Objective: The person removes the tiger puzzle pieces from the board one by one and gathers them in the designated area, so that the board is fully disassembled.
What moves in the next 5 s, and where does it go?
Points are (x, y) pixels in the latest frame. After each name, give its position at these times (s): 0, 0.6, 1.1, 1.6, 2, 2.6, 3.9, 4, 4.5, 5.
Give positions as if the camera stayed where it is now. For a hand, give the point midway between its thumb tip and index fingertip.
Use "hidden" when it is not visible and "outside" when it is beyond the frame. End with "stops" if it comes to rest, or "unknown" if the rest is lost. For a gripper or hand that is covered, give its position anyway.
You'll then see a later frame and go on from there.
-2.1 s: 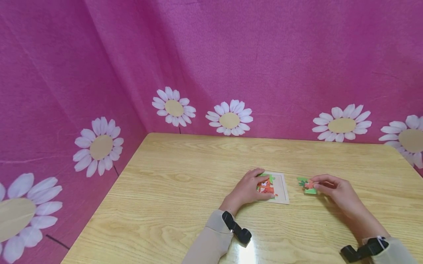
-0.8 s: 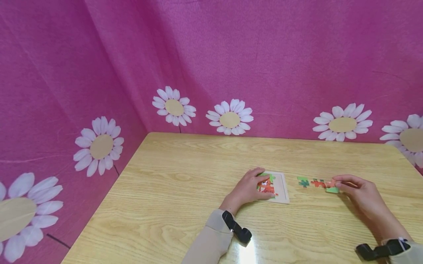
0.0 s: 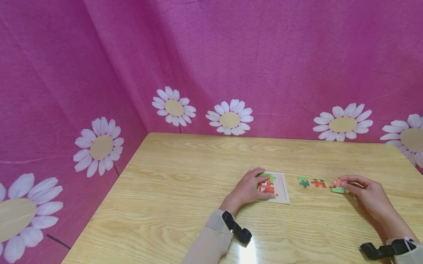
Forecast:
right hand: (334, 177) (334, 176) (333, 176) (332, 175) (333, 175) (333, 175) (296, 174) (291, 175) (276, 177) (273, 177)

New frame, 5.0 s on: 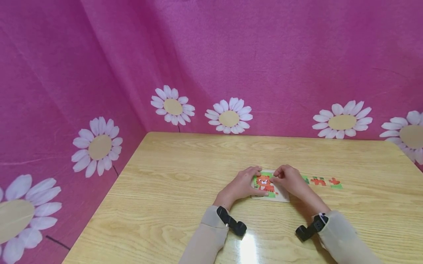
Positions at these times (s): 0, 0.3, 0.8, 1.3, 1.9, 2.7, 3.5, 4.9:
green puzzle piece with tiger ear: (267, 175) (267, 175) (267, 175) (266, 174) (266, 174) (267, 174) (269, 176) (287, 184)
right hand: (273, 176) (273, 176) (273, 174) (274, 173) (274, 173) (274, 173) (277, 174) (292, 181)

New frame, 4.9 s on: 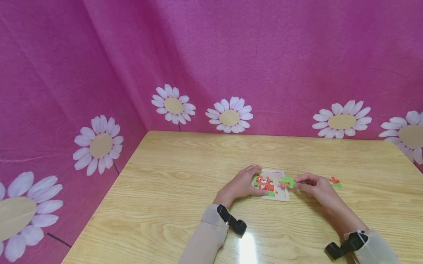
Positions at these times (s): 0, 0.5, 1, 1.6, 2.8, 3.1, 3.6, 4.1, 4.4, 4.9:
green puzzle piece with tiger ear: (287, 183) (295, 185) (303, 189) (306, 190) stops
right hand: (292, 180) (299, 183) (308, 186) (310, 188) (312, 188) (312, 188) (311, 185) (297, 185) (287, 183) (274, 180)

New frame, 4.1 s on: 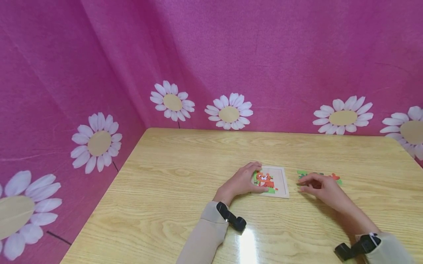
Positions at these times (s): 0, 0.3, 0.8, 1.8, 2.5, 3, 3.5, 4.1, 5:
orange tiger face center puzzle piece: (268, 180) (268, 180) (268, 180) (267, 180) (268, 179) (269, 179) (270, 179) (279, 180) (296, 183)
right hand: (297, 182) (287, 181) (274, 177) (268, 176) (270, 175) (271, 173) (273, 172) (280, 172) (296, 174)

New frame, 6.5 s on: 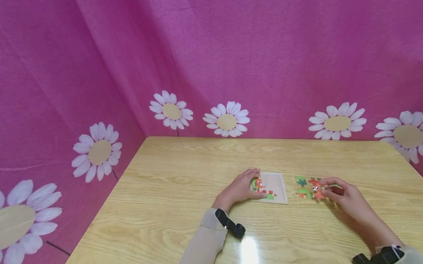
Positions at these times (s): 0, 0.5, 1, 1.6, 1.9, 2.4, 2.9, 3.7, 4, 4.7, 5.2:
right hand: (317, 185) (321, 185) (321, 186) (321, 186) (320, 187) (319, 187) (302, 186) (277, 186) (274, 187) (273, 190) (273, 191)

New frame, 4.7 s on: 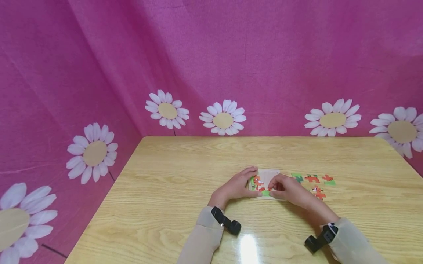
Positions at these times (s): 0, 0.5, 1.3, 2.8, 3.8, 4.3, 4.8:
green edge puzzle piece with orange tabs: (265, 193) (265, 193) (266, 192) (268, 191) (276, 190) (287, 189) (297, 190)
right hand: (270, 188) (269, 189) (270, 188) (273, 184) (281, 184) (292, 183) (300, 183)

